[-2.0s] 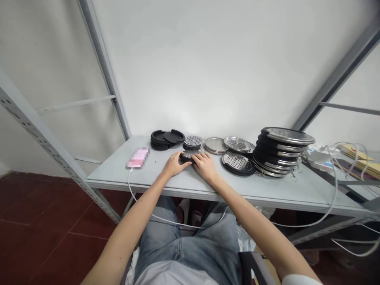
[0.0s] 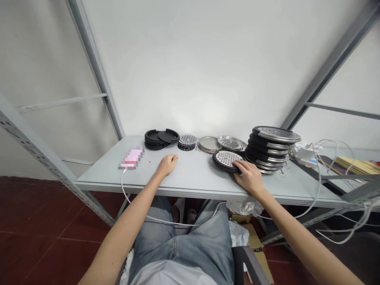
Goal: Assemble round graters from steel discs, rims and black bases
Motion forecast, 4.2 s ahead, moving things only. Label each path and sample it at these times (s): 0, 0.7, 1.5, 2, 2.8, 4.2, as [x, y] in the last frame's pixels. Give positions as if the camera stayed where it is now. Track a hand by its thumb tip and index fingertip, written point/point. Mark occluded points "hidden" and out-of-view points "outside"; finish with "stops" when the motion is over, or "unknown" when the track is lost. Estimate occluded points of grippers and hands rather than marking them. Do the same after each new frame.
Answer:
right hand: [236, 171]/[231, 163] [224, 169]/[224, 159] [234, 168]/[233, 158] [231, 170]/[231, 160] [194, 159]/[191, 154] [195, 160]/[194, 157]

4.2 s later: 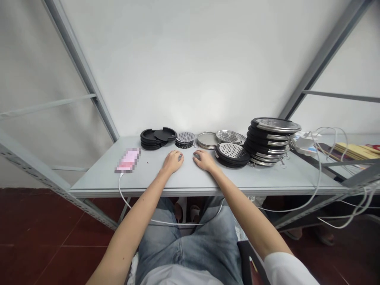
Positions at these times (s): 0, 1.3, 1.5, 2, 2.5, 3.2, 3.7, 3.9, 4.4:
shallow round steel rim dish: [208, 139] [207, 138] [208, 137] [208, 137] [202, 136] [187, 161] stops
right hand: [194, 157]/[193, 154] [201, 146]/[201, 141] [206, 144]/[203, 142] [208, 140]/[204, 139] [203, 141]/[199, 138] [195, 170]/[192, 165] [197, 163]/[195, 158] stops

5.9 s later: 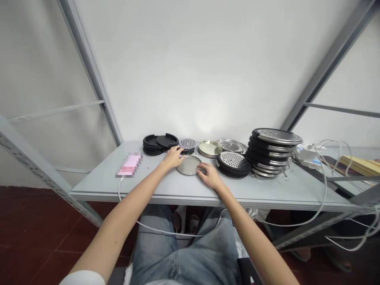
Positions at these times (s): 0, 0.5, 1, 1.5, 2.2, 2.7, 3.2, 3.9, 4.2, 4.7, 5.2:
perforated steel grater disc: [187, 143] [187, 143] [188, 143] [189, 143] [187, 142] [190, 142] [189, 162] [190, 166] [194, 164] [194, 164] [202, 154]
left hand: [183, 156]/[183, 150] [193, 157]/[194, 151] [196, 157]/[192, 149] [193, 151]/[196, 151] [187, 142]/[190, 141] [191, 143]/[194, 143] [180, 162]/[184, 163] [185, 171]/[186, 172] [176, 164]/[179, 159] [176, 166]/[178, 162] [177, 165]/[178, 164]
right hand: [197, 171]/[196, 168] [198, 170]/[196, 168] [199, 170]/[196, 168] [199, 170]/[196, 169] [200, 170]/[196, 169] [200, 170]/[196, 167] [200, 168]/[197, 161] [201, 167]/[199, 163] [207, 164]/[203, 162] [205, 165]/[205, 161] [211, 162]/[214, 156]

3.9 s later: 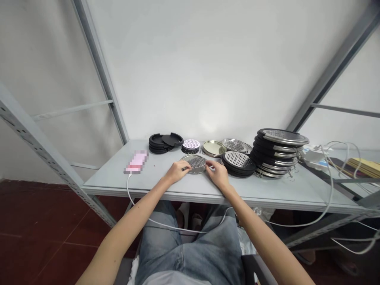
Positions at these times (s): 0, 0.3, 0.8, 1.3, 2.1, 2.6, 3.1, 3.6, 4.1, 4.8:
perforated steel grater disc: [195, 164] [199, 163] [199, 162] [207, 153] [194, 160] [194, 162] stops
left hand: [190, 168]/[192, 169] [181, 162]/[184, 157] [181, 164]/[183, 160] [182, 163]/[183, 162] [192, 184]/[190, 154] [192, 176]/[187, 155] [192, 175]/[187, 154] stops
right hand: [206, 165]/[204, 161] [212, 163]/[208, 160] [210, 163]/[210, 159] [216, 160]/[218, 155] [204, 160]/[203, 156] [205, 163]/[201, 158] [203, 164]/[199, 160] [202, 162]/[199, 158] [203, 163]/[200, 159] [202, 159]/[202, 160]

